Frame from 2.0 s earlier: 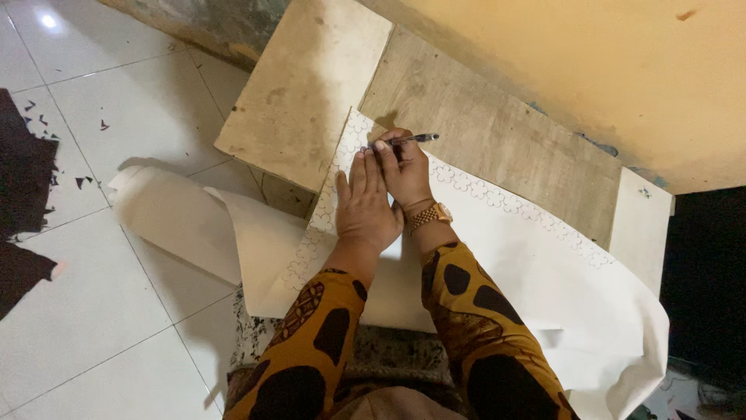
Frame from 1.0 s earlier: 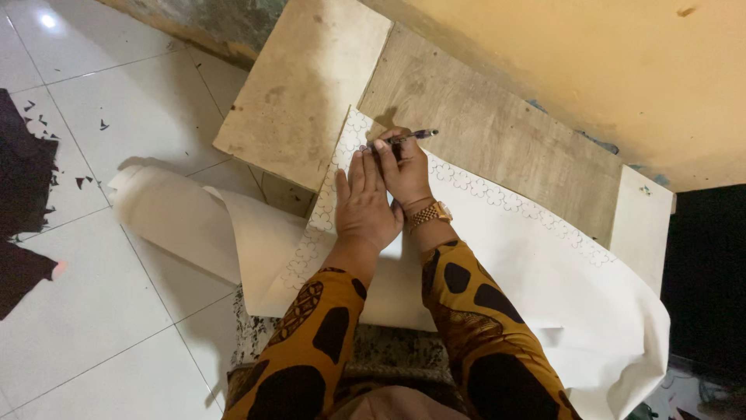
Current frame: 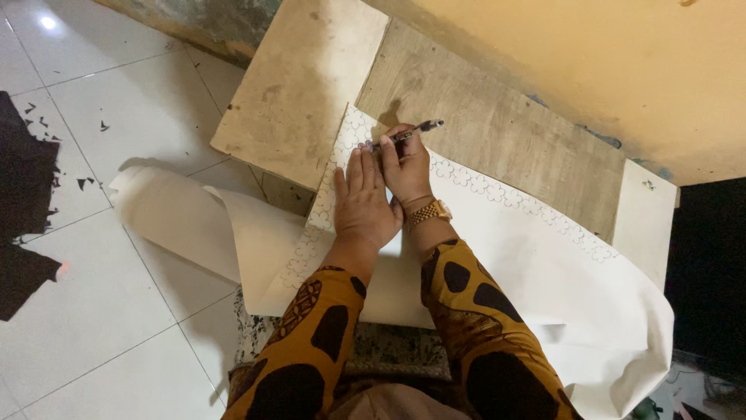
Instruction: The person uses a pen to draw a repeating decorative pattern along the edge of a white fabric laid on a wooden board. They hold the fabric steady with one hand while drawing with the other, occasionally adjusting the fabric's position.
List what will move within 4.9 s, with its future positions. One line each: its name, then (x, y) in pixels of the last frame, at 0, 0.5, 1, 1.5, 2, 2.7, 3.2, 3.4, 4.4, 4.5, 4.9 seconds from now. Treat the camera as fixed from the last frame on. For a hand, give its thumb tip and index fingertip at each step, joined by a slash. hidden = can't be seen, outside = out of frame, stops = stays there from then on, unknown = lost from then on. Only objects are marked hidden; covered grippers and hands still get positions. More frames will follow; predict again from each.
left hand: (396, 202)/(373, 153) (398, 201)/(371, 152) (398, 201)/(372, 151) (398, 197)/(372, 151) (363, 152)/(359, 155) stops

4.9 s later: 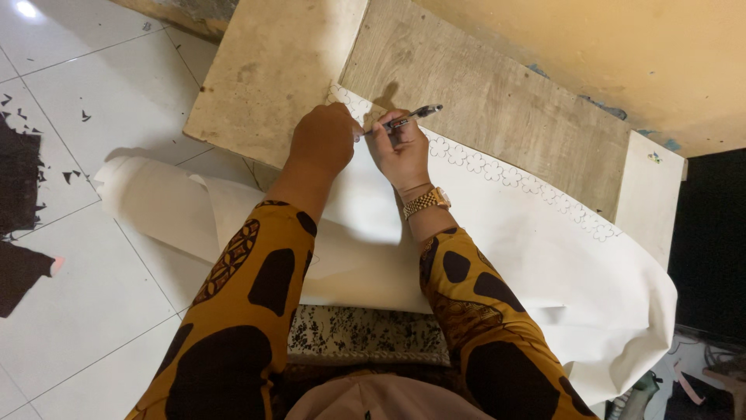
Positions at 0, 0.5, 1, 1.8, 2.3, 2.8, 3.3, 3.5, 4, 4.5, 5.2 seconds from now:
left hand: (350, 135)/(359, 139) (347, 136)/(358, 141) (349, 134)/(360, 136) (348, 135)/(359, 138) (366, 170)/(360, 134) (367, 171)/(359, 133) (367, 169)/(358, 133) (366, 170)/(358, 134) (367, 170)/(359, 133) (352, 132)/(354, 138) (351, 133)/(349, 134)

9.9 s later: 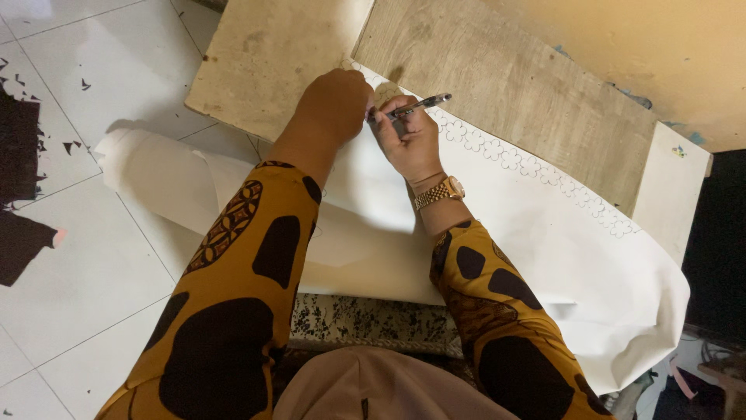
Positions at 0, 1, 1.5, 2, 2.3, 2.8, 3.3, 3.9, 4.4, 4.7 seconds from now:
right hand: (377, 116)/(384, 112) (383, 113)/(390, 107) (384, 114)/(389, 109) (388, 106)/(395, 101) (383, 109)/(390, 103) (382, 108)/(389, 103) (384, 111)/(389, 106) (378, 118)/(384, 114) stops

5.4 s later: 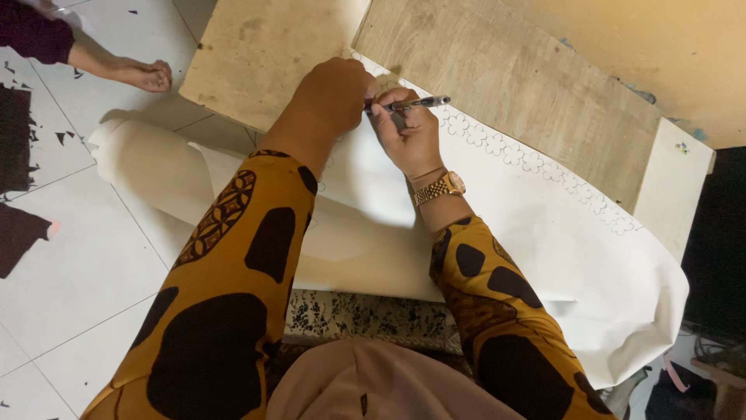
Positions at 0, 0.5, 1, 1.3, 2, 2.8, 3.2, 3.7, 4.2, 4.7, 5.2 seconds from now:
black and clear pen: (410, 105) (410, 102) (434, 83) (444, 77) (429, 87) (413, 91) (409, 93) (408, 94) (406, 95) (403, 99) (398, 103)
left hand: (357, 103)/(361, 103) (361, 101)/(366, 82) (361, 96)/(368, 83) (363, 86)/(368, 74) (366, 94)/(364, 78) (364, 92)/(367, 75) (366, 91)/(368, 72) (366, 91)/(366, 77) (363, 97)/(367, 77) (361, 90)/(365, 77) (358, 92)/(364, 78)
right hand: (376, 110)/(379, 107) (376, 108)/(379, 104) (406, 80)/(413, 70) (423, 69)/(425, 63) (402, 81)/(407, 78) (383, 99)/(386, 90) (377, 103)/(380, 96) (379, 101)/(381, 95) (373, 106)/(376, 96) stops

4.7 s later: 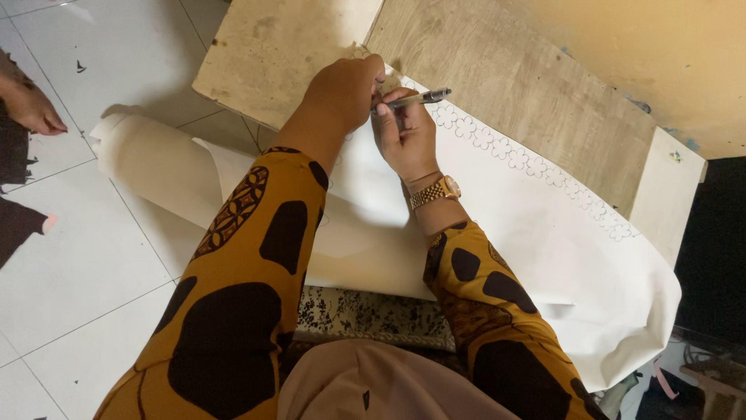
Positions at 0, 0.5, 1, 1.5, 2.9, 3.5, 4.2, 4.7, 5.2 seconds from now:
black and clear pen: (411, 100) (406, 105) (408, 103) (404, 105) (404, 102) (405, 101) (399, 112) stops
left hand: (369, 91)/(373, 78) (366, 92)/(372, 79) (369, 87)/(372, 78) (364, 90)/(371, 76) (363, 91)/(369, 78) (364, 90)/(368, 80) (369, 92)/(373, 77) (299, 51)/(253, 9) (287, 46)/(281, 11)

